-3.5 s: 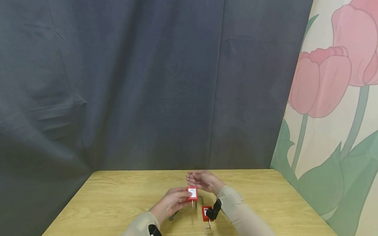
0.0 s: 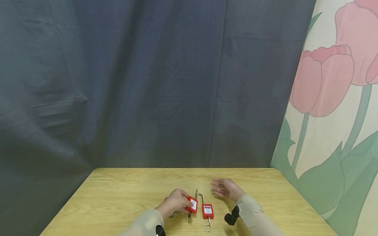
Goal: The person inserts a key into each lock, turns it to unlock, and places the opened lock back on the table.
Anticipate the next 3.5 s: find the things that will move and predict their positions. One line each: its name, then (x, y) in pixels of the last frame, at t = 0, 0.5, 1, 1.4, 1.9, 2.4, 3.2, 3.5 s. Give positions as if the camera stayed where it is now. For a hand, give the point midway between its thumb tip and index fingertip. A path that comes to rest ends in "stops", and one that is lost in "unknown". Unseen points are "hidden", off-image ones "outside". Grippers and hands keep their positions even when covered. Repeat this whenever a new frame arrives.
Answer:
left hand: (196, 203) (195, 201) (194, 203) (194, 204) (193, 204) (190, 208) (184, 186) unknown

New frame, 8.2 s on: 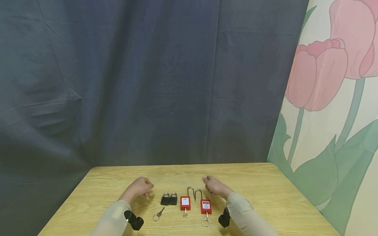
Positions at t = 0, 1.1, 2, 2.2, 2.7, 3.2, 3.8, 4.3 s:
small black padlock: (173, 200) (173, 200) (173, 200) (173, 200) (173, 200) (174, 201) (176, 192) hidden
left hand: (156, 187) (156, 189) (157, 189) (159, 189) (177, 197) (181, 200) (182, 190) unknown

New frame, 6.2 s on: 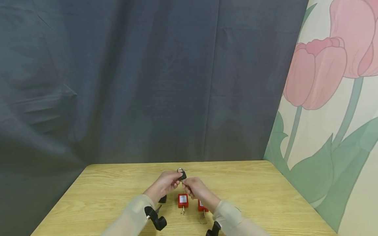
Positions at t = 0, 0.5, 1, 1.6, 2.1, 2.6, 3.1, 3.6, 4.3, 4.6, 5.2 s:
small silver key with ring: (183, 182) (181, 181) (181, 182) (181, 179) (181, 183) (182, 184) (187, 184) (192, 185) (181, 180) (180, 183) (179, 183)
small black padlock: (182, 174) (179, 174) (178, 176) stops

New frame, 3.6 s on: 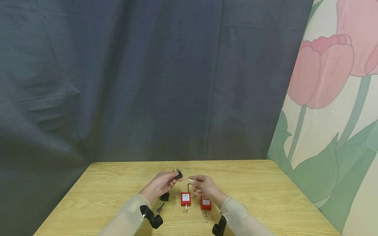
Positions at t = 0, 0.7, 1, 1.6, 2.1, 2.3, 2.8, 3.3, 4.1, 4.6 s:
small silver key with ring: (194, 184) (184, 179) (182, 182) (181, 182) (183, 179) (182, 182) stops
right hand: (196, 180) (188, 182) (186, 185) (186, 186) (186, 182) (185, 184) stops

